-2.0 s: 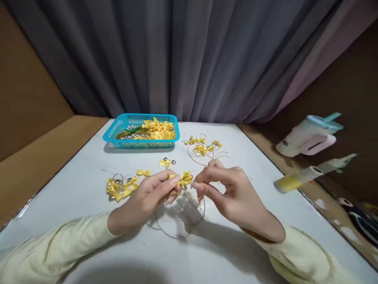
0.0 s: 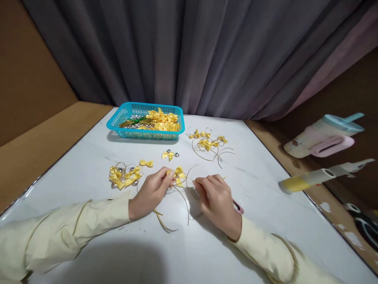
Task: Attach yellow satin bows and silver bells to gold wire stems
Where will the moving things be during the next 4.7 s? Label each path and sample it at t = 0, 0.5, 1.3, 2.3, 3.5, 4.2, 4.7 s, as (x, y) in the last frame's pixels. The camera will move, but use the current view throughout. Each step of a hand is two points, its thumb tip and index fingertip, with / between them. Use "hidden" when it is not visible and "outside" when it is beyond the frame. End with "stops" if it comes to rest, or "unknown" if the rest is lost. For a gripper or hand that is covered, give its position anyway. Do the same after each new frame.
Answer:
yellow bow with bell on gold wire: (177, 177) (178, 178) (181, 179) (183, 181) (178, 178) (182, 180) (184, 181)
left hand: (174, 173)/(172, 183) (174, 176)/(173, 185) (177, 176)/(173, 188) (181, 178)/(175, 189) (176, 175)/(176, 185) (179, 175)/(175, 188) (178, 179)/(175, 191)
right hand: (200, 185)/(194, 189) (206, 190)/(200, 192) (187, 185)/(189, 194) (191, 185)/(191, 193) (179, 193)/(181, 201) (186, 190)/(186, 195) (189, 188)/(186, 194)

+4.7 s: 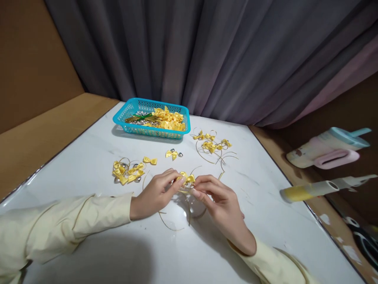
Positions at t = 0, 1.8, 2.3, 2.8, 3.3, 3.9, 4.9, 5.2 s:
pink-handled thread snips: (241, 212) (241, 212) (241, 212) (223, 194) (231, 163) (133, 139) (159, 145) (124, 163)
yellow bow with bell on gold wire: (188, 181) (197, 183) stops
right hand: (194, 189)/(191, 195) (206, 166)/(213, 164) (216, 168)/(217, 171) (229, 196)/(228, 201) (243, 168)/(241, 149) (141, 159)/(143, 152) (167, 162)/(165, 158) (140, 180)/(138, 176)

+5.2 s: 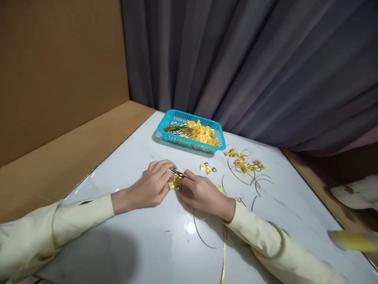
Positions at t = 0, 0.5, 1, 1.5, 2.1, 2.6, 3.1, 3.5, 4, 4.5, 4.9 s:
pink-handled thread snips: (180, 174) (192, 169) (195, 171) (190, 180) (187, 182) (192, 181) (198, 196) (200, 185) (219, 177) (225, 178) (220, 177)
yellow satin bow: (175, 183) (183, 184) (183, 186) (181, 194) (183, 206) (185, 204) (182, 198) (182, 196) (206, 190) (212, 190) (209, 189)
left hand: (165, 182)/(173, 181) (178, 187)/(181, 181) (183, 194)/(184, 205) (181, 194)/(179, 205) (178, 204)/(179, 213) (175, 204)/(179, 208) (178, 195)/(179, 206) (178, 196)/(174, 212) (202, 194)/(205, 200) (214, 189)/(205, 203) (211, 188)/(202, 200)
right hand: (182, 191)/(178, 185) (184, 182)/(182, 188) (188, 180)/(186, 193) (188, 196)/(182, 194) (183, 195)/(186, 207) (185, 194)/(187, 206) (200, 202)/(190, 208) (199, 201)/(187, 199) (219, 199)/(209, 196) (233, 197)/(216, 194) (227, 196)/(212, 193)

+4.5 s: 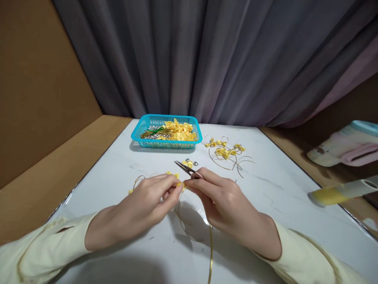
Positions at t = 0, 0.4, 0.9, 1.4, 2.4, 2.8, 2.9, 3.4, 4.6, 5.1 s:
pink-handled thread snips: (190, 171) (188, 171) (188, 165) (196, 158) (195, 163) (192, 166) (191, 167) (192, 168) (200, 157) (203, 157)
yellow satin bow: (181, 186) (180, 185) (180, 181) (184, 186) (187, 186) (188, 188) (190, 191) (191, 196) (189, 182) (189, 180)
left hand: (179, 185)/(172, 201) (178, 185)/(170, 198) (182, 178)/(168, 194) (181, 181)/(169, 191) (183, 178)/(175, 198) (186, 182)/(179, 199) (184, 186)/(184, 197) (173, 198)/(191, 203) (188, 185)/(190, 195) (190, 184)/(186, 204)
right hand: (197, 188)/(183, 189) (194, 189)/(182, 189) (192, 187)/(183, 188) (190, 178)/(186, 179) (191, 181)/(188, 185) (193, 182)/(191, 192) (193, 185)/(192, 194) (195, 187)/(194, 199) (194, 174)/(195, 183) (194, 175)/(197, 186)

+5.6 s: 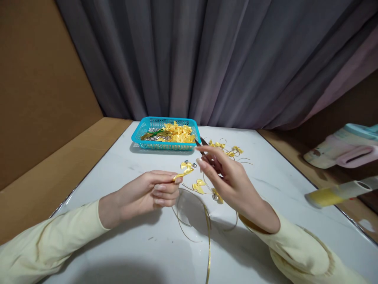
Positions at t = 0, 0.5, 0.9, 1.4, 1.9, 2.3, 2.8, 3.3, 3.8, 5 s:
pink-handled thread snips: (207, 154) (199, 169) (195, 175) (195, 175) (193, 176) (191, 175) (190, 176) (191, 176) (191, 177) (196, 174)
yellow satin bow: (182, 174) (178, 169) (176, 170) (176, 169) (175, 171) (175, 171) (175, 171) (176, 172) (176, 172) (189, 190)
left hand: (180, 180)/(174, 185) (177, 173)/(172, 178) (176, 173)/(166, 179) stops
right hand: (200, 163)/(196, 153) (199, 173)/(191, 168) (191, 181)/(188, 177) (190, 179)/(188, 178) (187, 181)/(186, 184) (185, 180)/(182, 187) (184, 180)/(185, 189) (185, 178)/(186, 191) (186, 180)/(186, 193) (186, 177)/(208, 192)

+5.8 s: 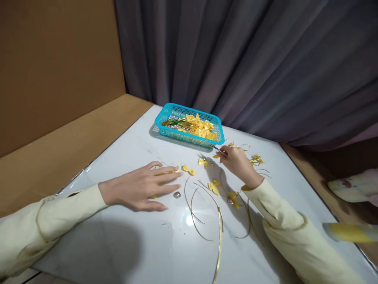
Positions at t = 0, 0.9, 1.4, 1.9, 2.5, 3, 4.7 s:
pink-handled thread snips: (221, 151) (177, 162) (185, 162) (190, 167) (261, 197) (279, 225) (277, 190)
yellow satin bow: (217, 155) (227, 175) stops
yellow bow with bell and gold loop: hidden (163, 177) (175, 182) (174, 186) (175, 191) (199, 201) (195, 187)
left hand: (164, 208)/(184, 191) (162, 188)/(169, 161) (171, 179)/(170, 173) (165, 180)/(169, 179) (165, 186)/(171, 185) (192, 190)/(192, 193) (173, 171)/(168, 177)
right hand: (219, 152)/(218, 156) (172, 166)/(177, 167) (173, 165)/(188, 173) (180, 169)/(188, 179) (255, 202)/(259, 200) (274, 228)/(278, 231) (252, 195)/(255, 204)

